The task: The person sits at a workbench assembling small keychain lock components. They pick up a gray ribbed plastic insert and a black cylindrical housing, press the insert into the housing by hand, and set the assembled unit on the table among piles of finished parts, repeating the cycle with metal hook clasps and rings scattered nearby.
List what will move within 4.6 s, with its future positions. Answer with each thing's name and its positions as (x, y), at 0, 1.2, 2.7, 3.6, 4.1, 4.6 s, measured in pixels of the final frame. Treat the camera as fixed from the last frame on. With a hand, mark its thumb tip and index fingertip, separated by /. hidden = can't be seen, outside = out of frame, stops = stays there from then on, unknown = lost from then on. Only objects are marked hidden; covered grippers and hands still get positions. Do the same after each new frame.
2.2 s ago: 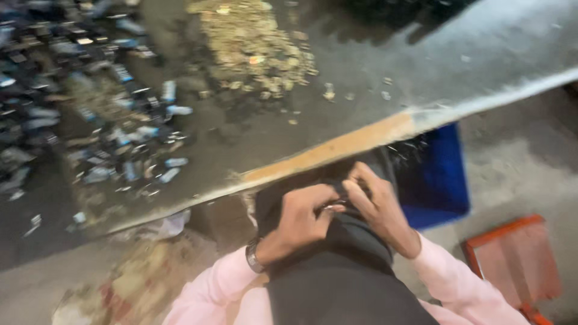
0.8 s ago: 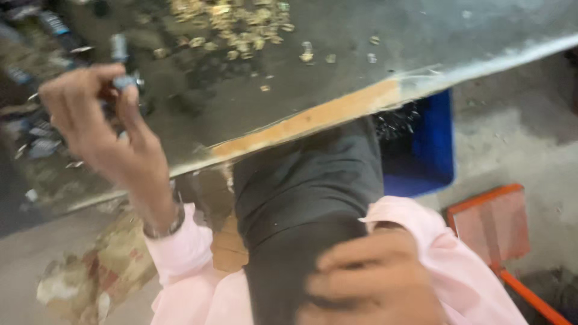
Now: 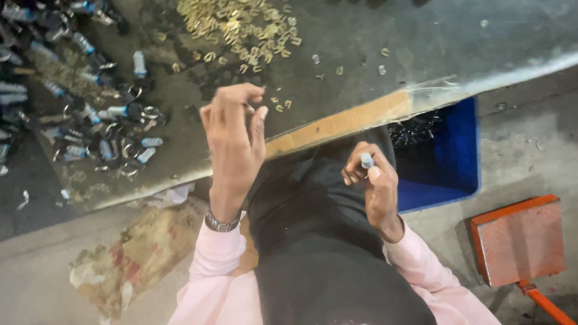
gray ribbed lock insert with keys: (367, 161) (327, 166) (310, 192) (315, 168) (318, 180) (336, 179)
black cylindrical housing: hidden hidden hidden (342, 165) (332, 178) (348, 176)
left hand: (269, 107)/(260, 91) (308, 167)/(307, 159) (315, 199)/(316, 182) (308, 174)/(307, 168) (314, 185)/(310, 183) (332, 191)/(329, 175)
right hand: (368, 168)/(351, 166) (330, 176)/(325, 161) outside (355, 151)/(353, 149) (335, 159)/(341, 167) (355, 159)/(359, 168)

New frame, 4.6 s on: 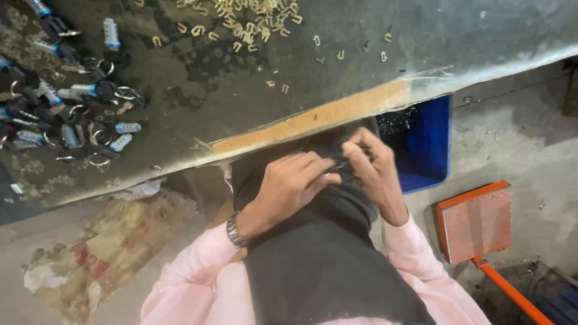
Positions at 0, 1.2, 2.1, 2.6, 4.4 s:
gray ribbed lock insert with keys: (111, 35) (342, 137) (330, 153) (326, 158) (295, 157)
left hand: (332, 180)/(330, 163) (306, 139)/(289, 93) (295, 155)/(295, 145) (297, 157)/(298, 150) (285, 167)/(306, 146)
right hand: (351, 147)/(355, 156) (329, 163)/(311, 152) (328, 162)/(323, 144) (335, 164)/(325, 150) outside

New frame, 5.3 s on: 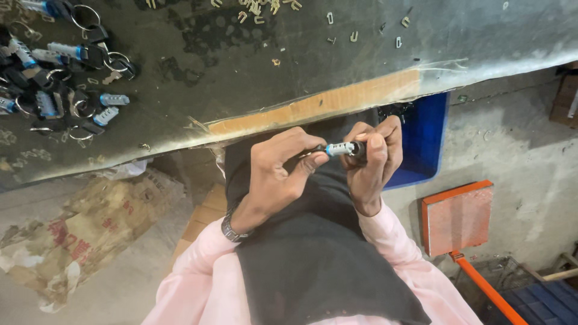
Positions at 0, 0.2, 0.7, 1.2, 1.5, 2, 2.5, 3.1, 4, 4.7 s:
gray ribbed lock insert with keys: hidden hidden hidden (35, 51) (171, 66) (320, 145) (335, 134) (316, 139) (307, 143) (322, 142)
left hand: (329, 155)/(323, 145) (326, 158)/(324, 153) (350, 176)/(348, 163) (77, 52)/(66, 30) (188, 70)/(171, 64) (215, 38)/(244, 1) (279, 131)/(267, 97) (256, 121)/(252, 117) (299, 149)/(295, 143) (238, 111)/(225, 109)
right hand: (377, 136)/(370, 138) (374, 137)/(369, 144) (361, 144)/(362, 156) (440, 125)/(414, 113) (322, 184)/(345, 115) (335, 148)/(322, 130) (343, 143)/(335, 115) (314, 152)/(313, 136) (306, 156)/(312, 145) (320, 152)/(314, 139)

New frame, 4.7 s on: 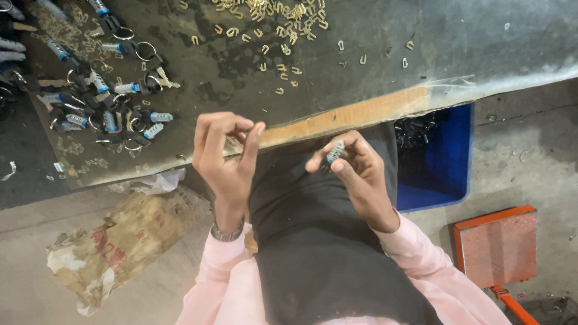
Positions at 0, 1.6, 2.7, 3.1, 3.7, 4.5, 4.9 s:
gray ribbed lock insert with keys: (335, 153) (310, 168) (325, 173) (431, 157) hidden hidden hidden
gray ribbed lock insert with keys: (113, 48) (113, 48) (113, 48) (113, 48) (113, 48) (395, 147) (347, 151)
black cylindrical housing: hidden hidden (335, 172) (451, 155) hidden hidden hidden
left hand: (259, 125)/(249, 123) (299, 177)/(313, 188) (318, 178)/(318, 175) (186, 123)/(183, 103) (167, 65)/(154, 70) (316, 143)/(299, 103) (301, 151)/(301, 143)

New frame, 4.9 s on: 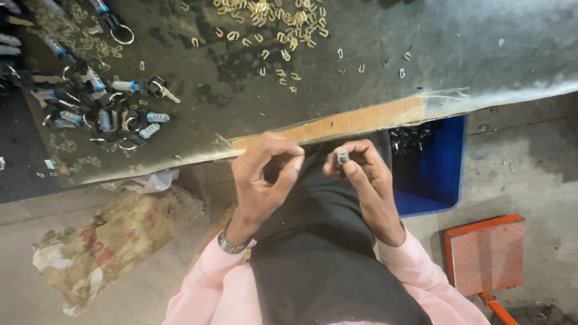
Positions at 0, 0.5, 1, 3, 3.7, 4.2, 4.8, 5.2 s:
gray ribbed lock insert with keys: (342, 159) (346, 161) (348, 160) (309, 178) (332, 160) hidden hidden hidden
gray ribbed lock insert with keys: (126, 86) (126, 86) (126, 86) (126, 86) (126, 86) (126, 86) (126, 86) (210, 92)
black cylindrical housing: hidden hidden hidden (443, 10) (366, 164) (361, 179) hidden hidden
left hand: (297, 158)/(296, 150) (325, 163)/(322, 153) (323, 161)/(321, 153) (294, 181)/(322, 164) (325, 162)/(326, 162) (347, 182)/(357, 175) (170, 102)/(138, 82) (206, 110)/(199, 101)
right hand: (349, 165)/(342, 158) (349, 172)/(339, 159) (350, 168)/(340, 156) (436, 26)/(461, 2) (386, 154)/(380, 150) (362, 154)/(360, 173) (438, 146)/(447, 134) (343, 186)/(313, 166)

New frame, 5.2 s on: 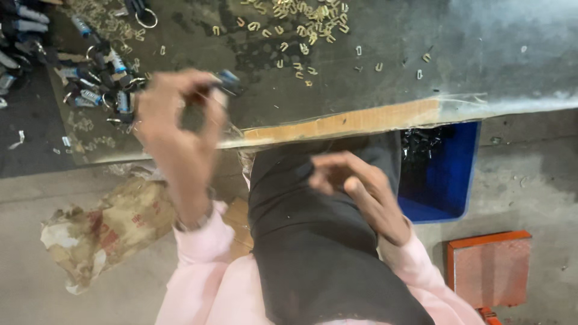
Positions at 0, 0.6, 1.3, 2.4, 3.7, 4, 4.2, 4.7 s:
gray ribbed lock insert with keys: (225, 79) (398, 158) (363, 150) (356, 151) (303, 192) (310, 165) (314, 170) (330, 156)
black cylindrical housing: hidden hidden hidden hidden hidden hidden (464, 197) (378, 173)
left hand: (220, 96)/(214, 86) (323, 149)/(310, 103) (327, 150)/(327, 138) (337, 155)/(337, 147) (306, 201)/(306, 182) (293, 166)/(320, 158) (303, 178)/(332, 159) (318, 161)/(327, 160)
right hand: (348, 181)/(320, 161) (387, 153)/(379, 162) (372, 152)/(359, 149) (364, 161)/(356, 155) unknown

